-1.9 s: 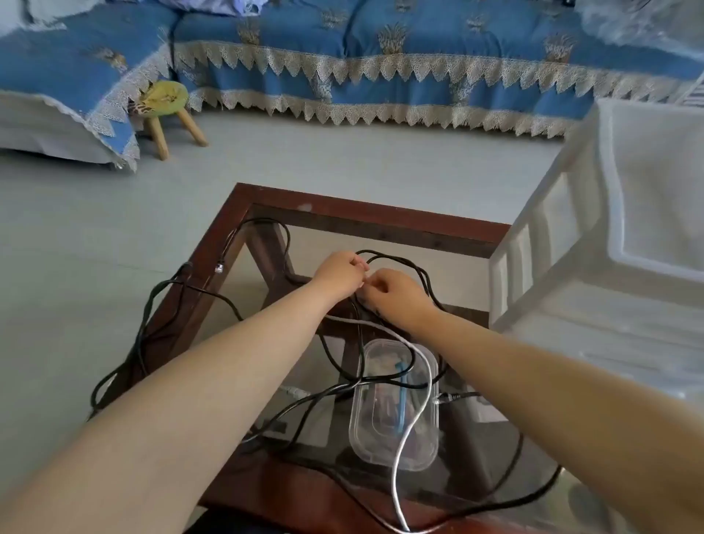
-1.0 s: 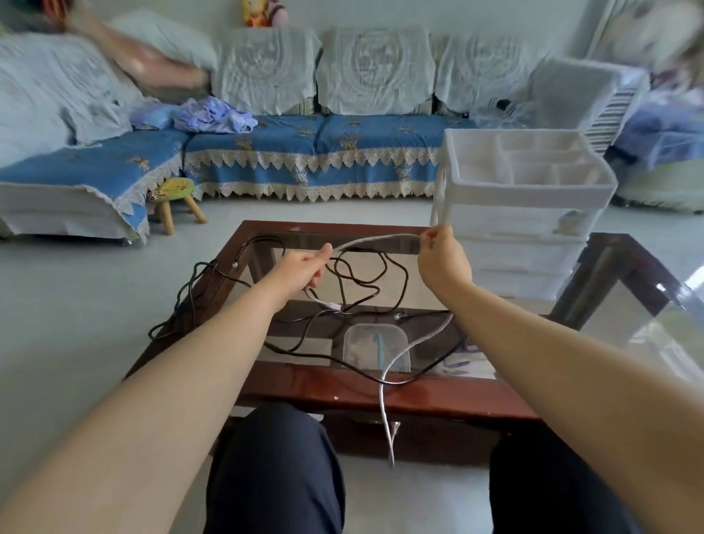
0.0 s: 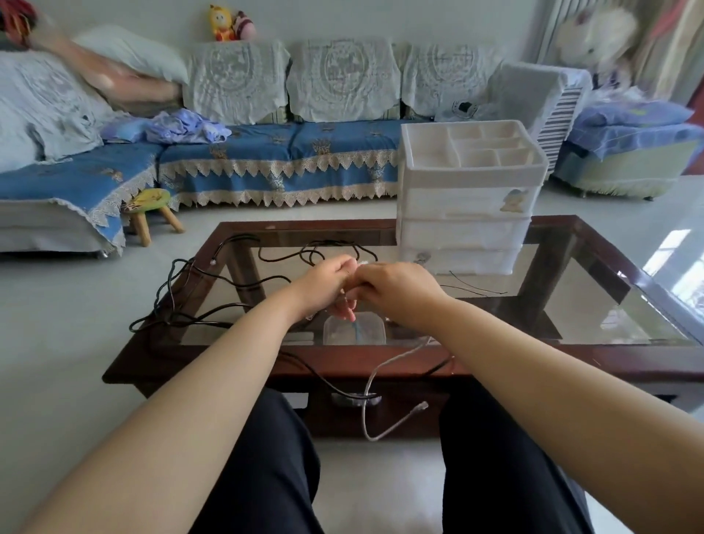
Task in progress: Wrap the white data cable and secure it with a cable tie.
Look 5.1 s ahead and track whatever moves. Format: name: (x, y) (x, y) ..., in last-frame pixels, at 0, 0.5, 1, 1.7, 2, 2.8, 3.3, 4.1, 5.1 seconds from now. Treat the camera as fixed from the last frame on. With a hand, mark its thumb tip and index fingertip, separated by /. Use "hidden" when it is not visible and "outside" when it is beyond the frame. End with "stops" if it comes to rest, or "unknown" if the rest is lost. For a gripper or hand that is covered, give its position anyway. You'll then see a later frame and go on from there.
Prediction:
white data cable: (380, 363) (362, 306) (357, 266) (353, 270) (338, 263) (331, 283) (345, 284) (353, 293) (357, 303)
left hand: (356, 260)/(358, 287) (341, 266)/(342, 290) (326, 251)/(325, 268) (323, 245)/(324, 260) (295, 245)/(309, 255) (305, 247)/(318, 263) (325, 249)/(333, 266) (343, 262)/(347, 283) (336, 275)/(349, 284)
right hand: (348, 286)/(352, 282) (347, 269)/(360, 278) (373, 258)/(375, 277) (361, 292)/(350, 312) (352, 324)/(353, 322) (329, 321)/(335, 334) (340, 309)/(334, 332) (352, 297)/(357, 322) (362, 280)/(374, 294)

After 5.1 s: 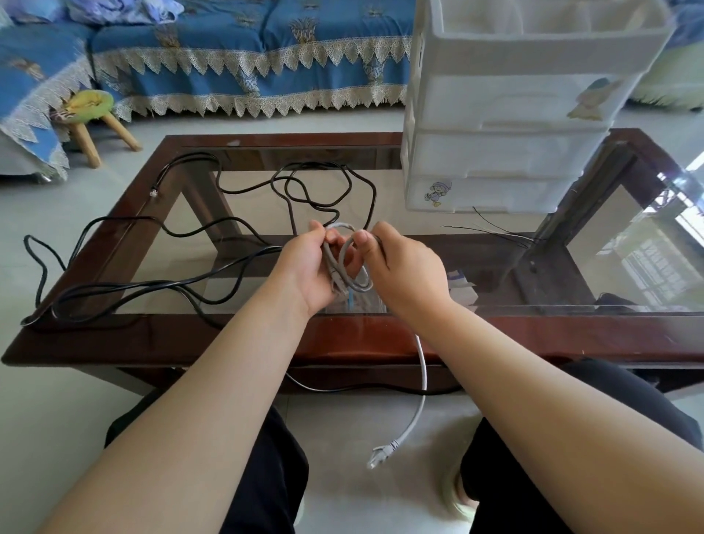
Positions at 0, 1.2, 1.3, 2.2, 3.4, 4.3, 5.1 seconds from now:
white data cable: (349, 264) (375, 252) (368, 274) (342, 232) (365, 292) (381, 297) (400, 264)
left hand: (318, 219)/(337, 236) (352, 226)/(372, 250) (358, 224)/(372, 251) (293, 205)/(298, 219) (358, 234)/(376, 258) (375, 221)/(378, 248) (381, 224)/(387, 248)
right hand: (357, 231)/(374, 250) (364, 235)/(388, 251) (365, 235)/(394, 245) (391, 253)/(382, 258) (358, 251)/(370, 266) (379, 232)/(387, 262) (498, 217)/(492, 216)

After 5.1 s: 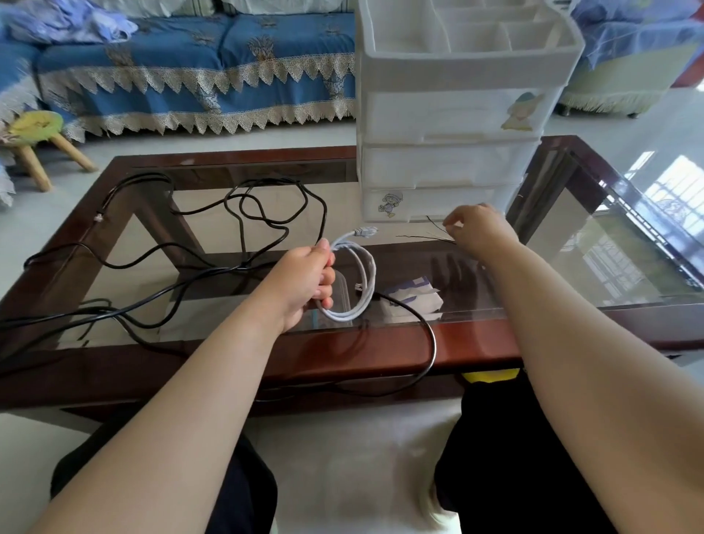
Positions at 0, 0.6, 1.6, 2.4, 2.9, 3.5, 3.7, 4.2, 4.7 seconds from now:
white data cable: (350, 277) (359, 269) (355, 269) (354, 272) (347, 288) (323, 302) (319, 302) (323, 295) (313, 285)
thin cable tie: (438, 238) (446, 241) (451, 213) (354, 226) (326, 239) (285, 253) (287, 249) (290, 234) (264, 249)
left hand: (328, 238)/(334, 262) (336, 230)/(342, 254) (335, 231)/(340, 256) (337, 232)/(342, 257) (335, 235)/(345, 265) (319, 243)/(325, 277) (322, 247)/(319, 276) (315, 245)/(323, 248) (303, 250)/(304, 248)
right hand: (447, 225)/(443, 224) (453, 242)/(460, 240) (469, 221)/(465, 226) (353, 236)/(352, 225) (335, 250)/(341, 242) (310, 259)/(317, 256) (310, 267)/(317, 253) (308, 254)/(322, 243) (300, 261)/(314, 250)

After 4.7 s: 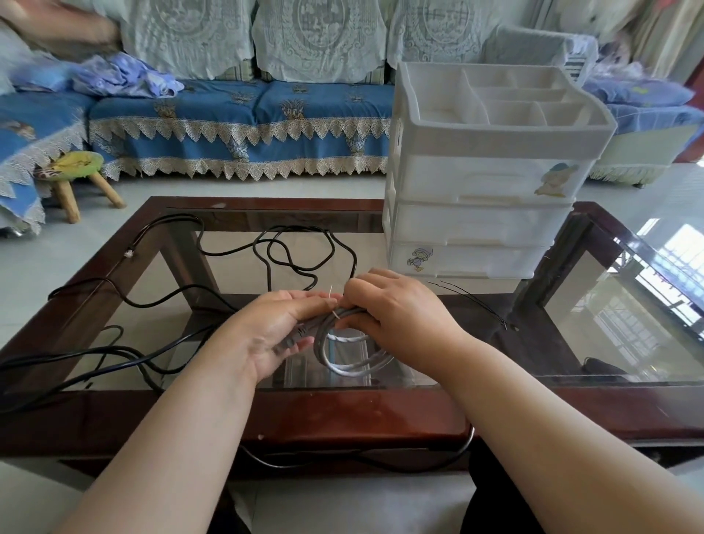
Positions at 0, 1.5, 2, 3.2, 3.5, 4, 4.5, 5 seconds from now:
white data cable: (350, 340) (351, 343) (361, 298) (369, 294) (375, 287) (391, 320) (385, 302) (411, 297)
thin cable tie: (333, 308) (342, 299) (363, 271) (352, 305) (364, 297) (387, 296) (405, 295) (453, 295)
left hand: (343, 303)/(341, 300) (339, 297)/(336, 272) (361, 269)/(348, 258) (360, 296)/(341, 283) (356, 292)/(341, 284) (384, 288)/(374, 273) (362, 269)/(357, 249) (373, 277)/(384, 282)
right hand: (338, 313)/(354, 303) (345, 309)/(360, 286) (368, 270)/(362, 285) (366, 302)/(367, 293) (375, 288)/(369, 303) (379, 309)/(394, 312) (384, 262)/(394, 297) (437, 245)/(436, 294)

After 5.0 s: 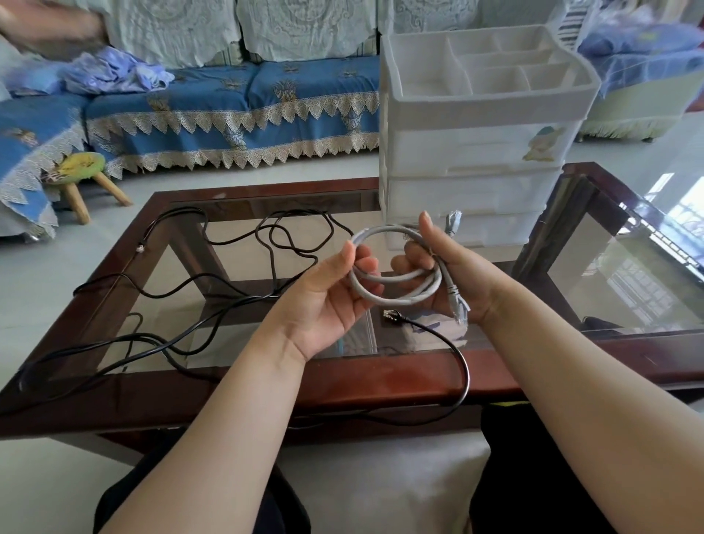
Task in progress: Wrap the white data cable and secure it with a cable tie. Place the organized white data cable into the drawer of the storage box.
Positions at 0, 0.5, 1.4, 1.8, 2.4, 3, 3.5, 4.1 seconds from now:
white data cable: (398, 266) (378, 275) (406, 260) (393, 254) (386, 243) (420, 242) (440, 229) (453, 240)
thin cable tie: (437, 262) (430, 258) (421, 253) (409, 249) (404, 235) hidden hidden hidden
white plastic drawer with grey cartoon sticker: (462, 229) (462, 229) (464, 229) (466, 240) (471, 245) (485, 265) stops
left hand: (361, 251)/(374, 255) (359, 255)/(365, 255) (382, 252)/(390, 252) (370, 245)/(380, 244) (357, 238)/(370, 236) (387, 242)/(406, 243) (404, 246)/(414, 250) (417, 257)/(420, 256)
right hand: (419, 217)/(422, 263) (380, 253)/(379, 276) (466, 213)/(467, 235) (461, 214)/(459, 239) (457, 217)/(463, 221) (442, 211)/(438, 207) (452, 241)/(444, 228) (467, 242)/(467, 249)

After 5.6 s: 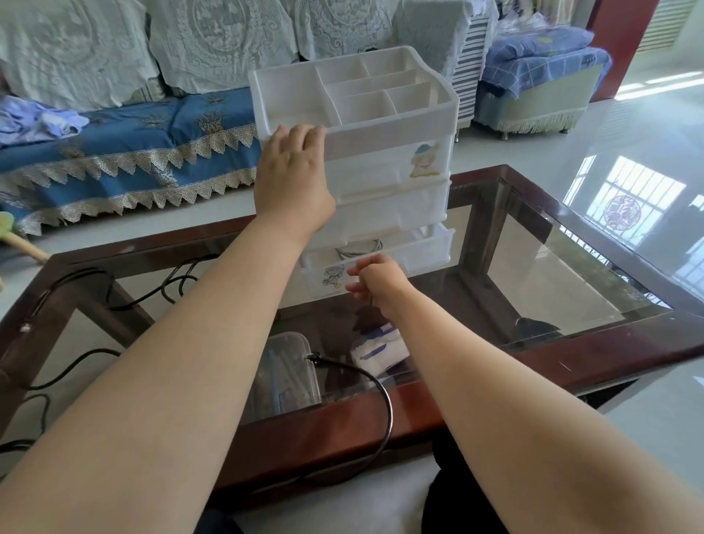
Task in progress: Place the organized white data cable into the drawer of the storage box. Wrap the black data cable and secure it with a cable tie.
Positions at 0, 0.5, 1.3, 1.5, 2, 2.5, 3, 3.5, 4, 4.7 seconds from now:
white plastic drawer with grey cartoon sticker: (380, 265) (372, 252) (358, 259) stops
black data cable: (357, 371) (357, 371) (345, 410) (327, 426) (179, 346) (232, 298) (206, 293) (221, 301) (206, 302) (214, 329)
left hand: (315, 184)/(317, 127) (310, 186)/(316, 122) (246, 405)/(247, 356) (230, 394)/(239, 375) (87, 340)/(103, 347) (165, 320)/(209, 338) (131, 303)/(122, 298) (150, 288)/(169, 285) (92, 285)/(88, 295) (239, 338)/(224, 362)
right hand: (369, 279)/(357, 265) (345, 269)/(343, 259) (304, 414)/(304, 374) (253, 407)/(244, 394) (211, 324)/(210, 335) (288, 267)/(285, 290) (243, 363)/(249, 365) (248, 327)/(282, 294) (232, 336)/(233, 338) (231, 405)/(242, 395)

